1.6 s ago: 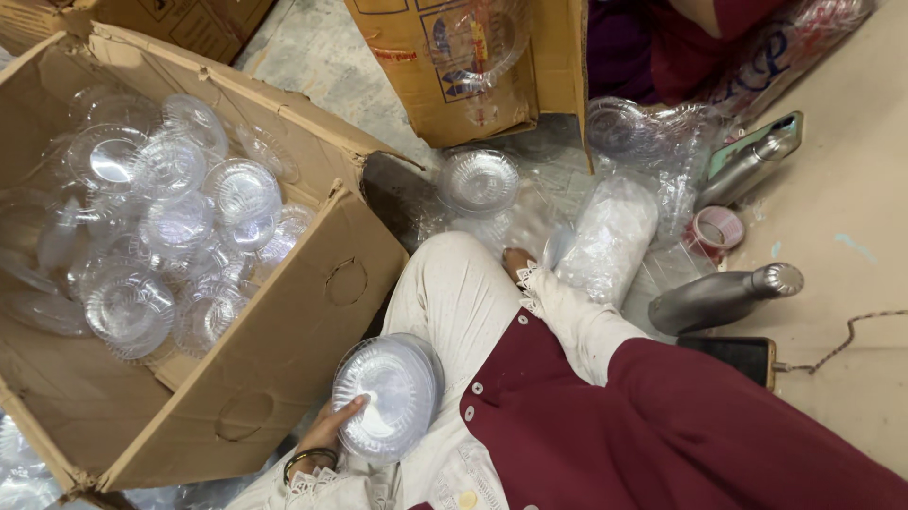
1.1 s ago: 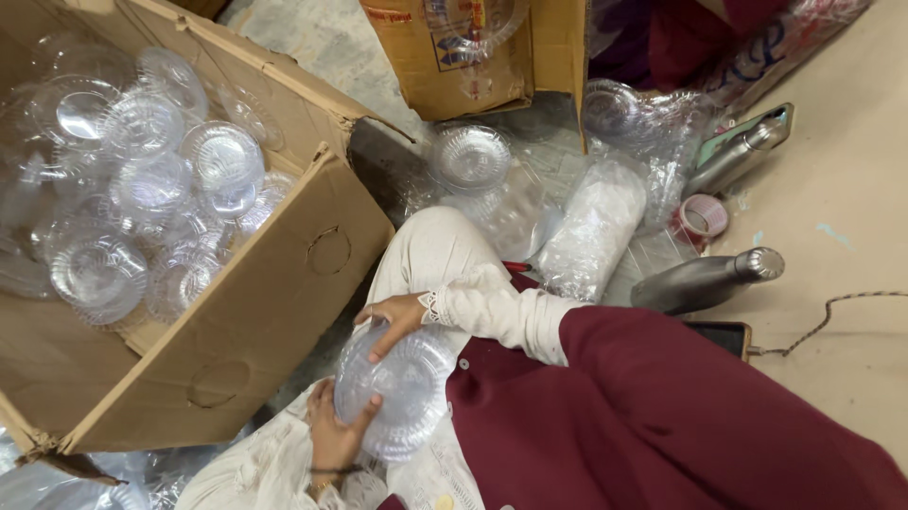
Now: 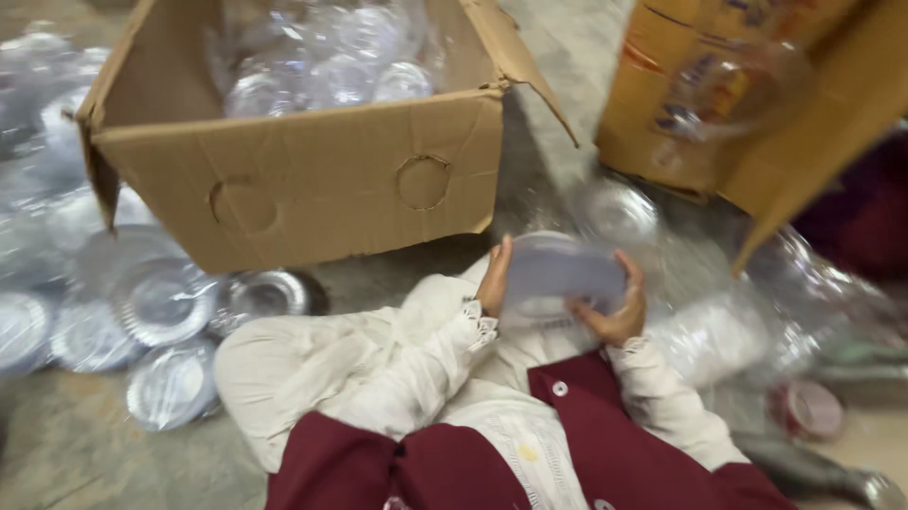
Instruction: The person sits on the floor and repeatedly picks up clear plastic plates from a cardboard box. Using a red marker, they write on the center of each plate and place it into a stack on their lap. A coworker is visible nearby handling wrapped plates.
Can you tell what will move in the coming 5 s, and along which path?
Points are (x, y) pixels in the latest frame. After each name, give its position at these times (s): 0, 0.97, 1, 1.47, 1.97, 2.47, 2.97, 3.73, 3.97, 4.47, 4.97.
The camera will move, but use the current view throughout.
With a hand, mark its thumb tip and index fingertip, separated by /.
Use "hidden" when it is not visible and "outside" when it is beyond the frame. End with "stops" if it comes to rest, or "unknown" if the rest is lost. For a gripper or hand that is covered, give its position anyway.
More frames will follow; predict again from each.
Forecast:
stack of clear plastic plates: (560, 279) outside outside outside hidden hidden hidden hidden hidden hidden hidden
open cardboard box of plates: (305, 127) (364, 97) (366, 96) (367, 96) (340, 93) (389, 146) (371, 142) (373, 149) (392, 210) stops
clear fluted plastic plate: hidden (389, 148) (389, 148) (389, 148) (389, 148) (389, 148) (389, 148) (389, 148) (389, 148) (450, 163) (436, 136)
small clear plastic dish: hidden (320, 159) (320, 159) (320, 159) (320, 159) (320, 159) (320, 159) (320, 159) (320, 159) (395, 204) (376, 193)
left hand: (507, 222)/(538, 225) (359, 223)/(331, 206) (360, 230)/(333, 209) (378, 252)/(360, 234) (355, 230)/(350, 220) (382, 280)/(383, 269) (305, 304)/(305, 299) (202, 324)/(195, 313) (254, 187)/(238, 166) (401, 183)/(386, 172) (367, 116)/(387, 140)
right hand: (569, 305)/(613, 255) outside outside outside outside (416, 179)/(408, 152) (408, 196)/(406, 167) (467, 270)/(462, 249) (476, 150)/(485, 132) (456, 179)/(467, 162) (443, 125)/(464, 88)

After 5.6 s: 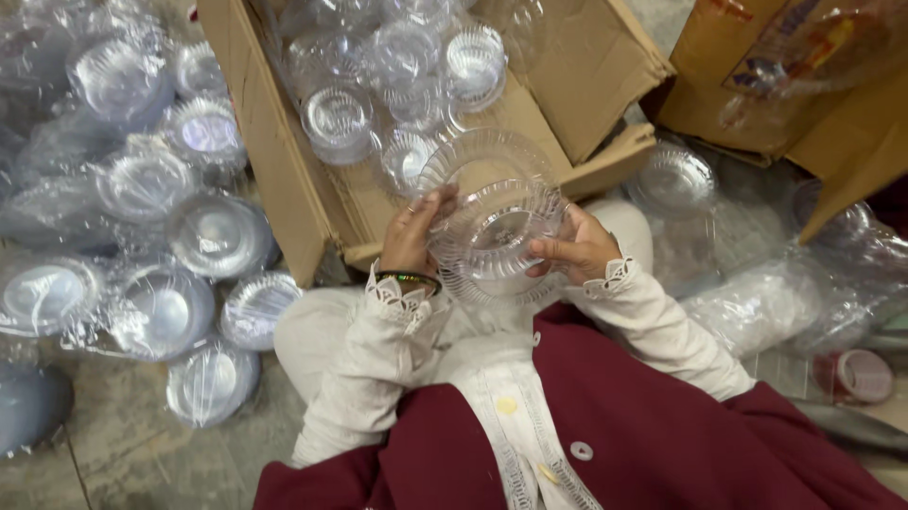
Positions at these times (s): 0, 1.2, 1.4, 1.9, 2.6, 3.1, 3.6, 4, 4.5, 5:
red marker-like cutter: hidden hidden hidden (667, 223) (560, 226) (557, 239) (565, 258) (548, 267) (575, 283) (556, 290)
clear fluted plastic plate: (490, 203) (475, 301) (471, 301) (456, 301) (479, 253) (470, 266) (474, 261) (447, 266) (469, 285) (469, 273)
small clear plastic dish: (482, 255) (488, 310) (490, 309) (471, 321) stops
left hand: (433, 197)/(448, 187) (463, 270)/(458, 264) (462, 280)/(444, 251) (424, 283)/(418, 268) (428, 292)/(382, 270) (432, 335)/(428, 288) (381, 284)/(428, 249) (453, 308)/(451, 285) (460, 323)/(462, 307) (463, 313)/(465, 298)
right hand: (539, 244)/(535, 201) (635, 267)/(643, 259) (625, 276)/(636, 262) (658, 223)/(664, 205) (533, 234)/(538, 236) (532, 250)/(535, 249) (536, 261)/(553, 257) (564, 258)/(545, 242) (545, 340)/(562, 269) (548, 327)/(554, 285)

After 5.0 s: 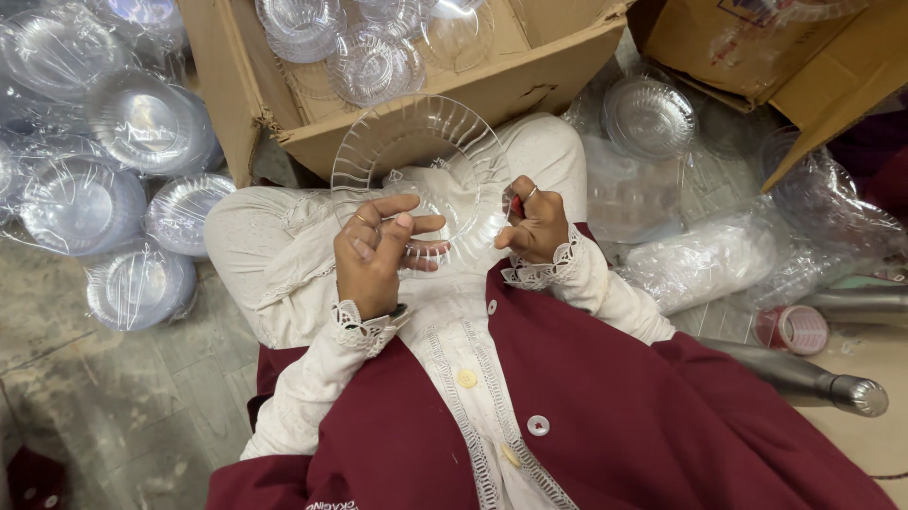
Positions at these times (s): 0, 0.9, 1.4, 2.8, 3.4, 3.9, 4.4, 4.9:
red marker-like cutter: (514, 208) (489, 213) (461, 224) (475, 195) (474, 191) (465, 185) (453, 181) (454, 187)
clear fluted plastic plate: (421, 181) (396, 182) (374, 167) (384, 208) (382, 204) (377, 189) (365, 165) (367, 145)
left hand: (404, 214)/(411, 204) (388, 215)/(391, 199) (378, 205)/(378, 188) (338, 192)/(349, 175) (338, 190)/(350, 174) (327, 179)/(336, 163) (324, 179)/(325, 161) (349, 189)/(375, 180)
right hand: (499, 245)/(513, 207) (467, 258)/(490, 214) (441, 243)/(460, 231) (465, 245)/(483, 198) (464, 255)/(480, 197) (445, 246)/(473, 191) (421, 229)/(456, 178) (426, 220)/(462, 189)

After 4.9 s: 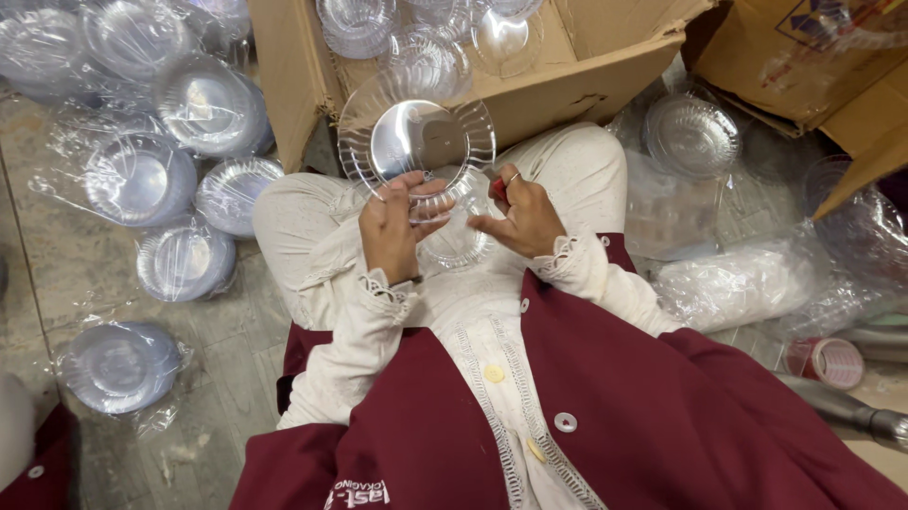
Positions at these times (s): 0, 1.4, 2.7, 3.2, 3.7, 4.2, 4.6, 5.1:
red marker-like cutter: (497, 188) (549, 182) (540, 191) (550, 186) (545, 177) (539, 183) (518, 186) (556, 168)
clear fluted plastic plate: (416, 142) (463, 170) (467, 150) (482, 140) (480, 133) (479, 139) (467, 132) (290, 196)
left hand: (396, 182)/(419, 176) (426, 167)/(441, 157) (436, 163)/(443, 147) (455, 155)/(461, 139) (456, 151)/(462, 134) (456, 162)/(477, 155) (456, 163)/(471, 149) (254, 205)/(238, 198)
right hand: (467, 219)/(503, 192) (511, 244)/(548, 186) (506, 222)/(535, 198) (517, 210)/(548, 191) (509, 202)/(542, 186) (507, 208)/(537, 194) (492, 199)/(516, 195) (525, 179)/(548, 167)

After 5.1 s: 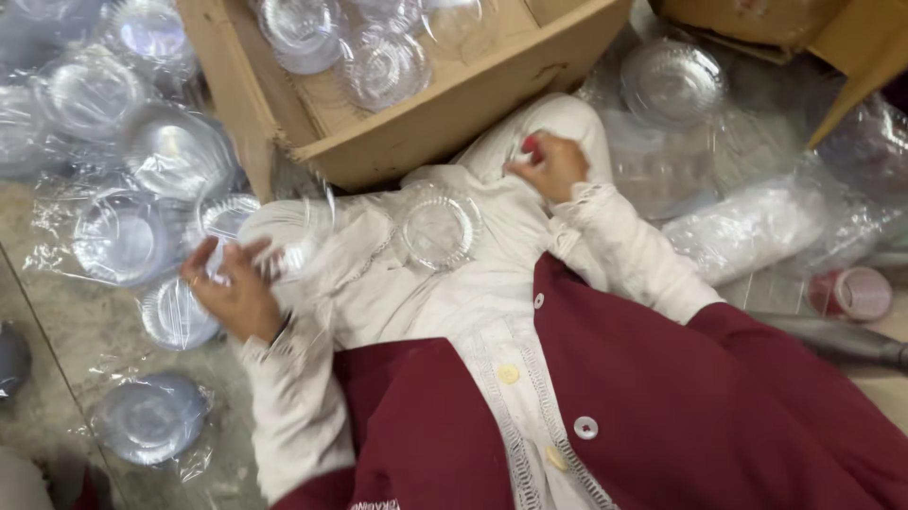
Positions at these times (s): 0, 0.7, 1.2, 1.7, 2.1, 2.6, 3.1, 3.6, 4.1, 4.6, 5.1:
red marker-like cutter: (531, 147) (561, 139) (661, 103) (596, 123) (630, 133) (597, 173) (532, 187) (527, 183) (575, 181) (521, 179) (534, 168)
clear fluted plastic plate: (265, 231) (514, 181) (575, 116) (510, 109) (543, 107) (524, 119) (481, 189) (469, 182) (488, 174) (322, 224) (455, 196)
clear fluted plastic plate: hidden (404, 238) (571, 140) (475, 145) (398, 216) (464, 212) (479, 231) (471, 232) (484, 226) (327, 236) (448, 234)
left hand: (230, 248)/(214, 243) (363, 216)/(371, 218) outside (442, 141)/(425, 103) (354, 213)/(353, 196) (434, 204)/(441, 193) (445, 213)/(446, 206) (447, 208)/(446, 204) (442, 188)/(453, 189) (282, 219)/(245, 195) (395, 212)/(405, 195)
right hand: (501, 165)/(523, 148) (536, 152)/(546, 140) (629, 104)/(641, 106) (564, 115)/(569, 111) (601, 125)/(605, 135) (563, 168)/(570, 163) (509, 194)/(520, 197) (507, 189)/(515, 183) (546, 170)/(551, 178) (497, 190)/(513, 173) (510, 171)/(512, 175)

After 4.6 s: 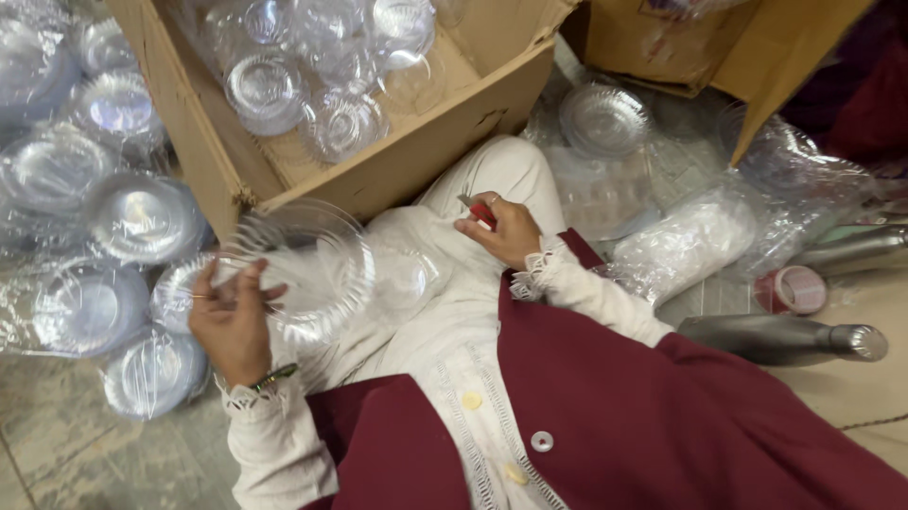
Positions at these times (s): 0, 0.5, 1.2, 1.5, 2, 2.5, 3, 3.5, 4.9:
red marker-like cutter: (481, 213) (491, 202) (537, 194) (493, 208) (502, 194) (538, 185) (556, 179) (474, 198) (541, 176)
clear fluted plastic plate: (295, 269) (421, 232) (459, 178) (416, 229) (425, 264) (459, 178) (473, 154) (394, 250) (445, 182)
clear fluted plastic plate: (301, 280) (417, 268) (380, 267) (416, 269) (424, 284) (370, 240) (329, 236) (395, 257) (446, 185)
left hand: (255, 268)/(218, 248) (365, 252)/(374, 236) (327, 255)/(336, 244) (356, 245)/(374, 244) (378, 245)/(386, 256) (330, 244)/(339, 237) (276, 249)/(286, 239) (328, 247)/(347, 236) (317, 251)/(318, 243)
right hand: (460, 224)/(473, 208) (469, 206)/(472, 210) (514, 175)/(515, 178) (468, 210)/(472, 215) (476, 203)/(475, 191) (512, 172)/(520, 173) (531, 160)/(542, 159) (449, 210)/(451, 212) (511, 168)/(515, 173)

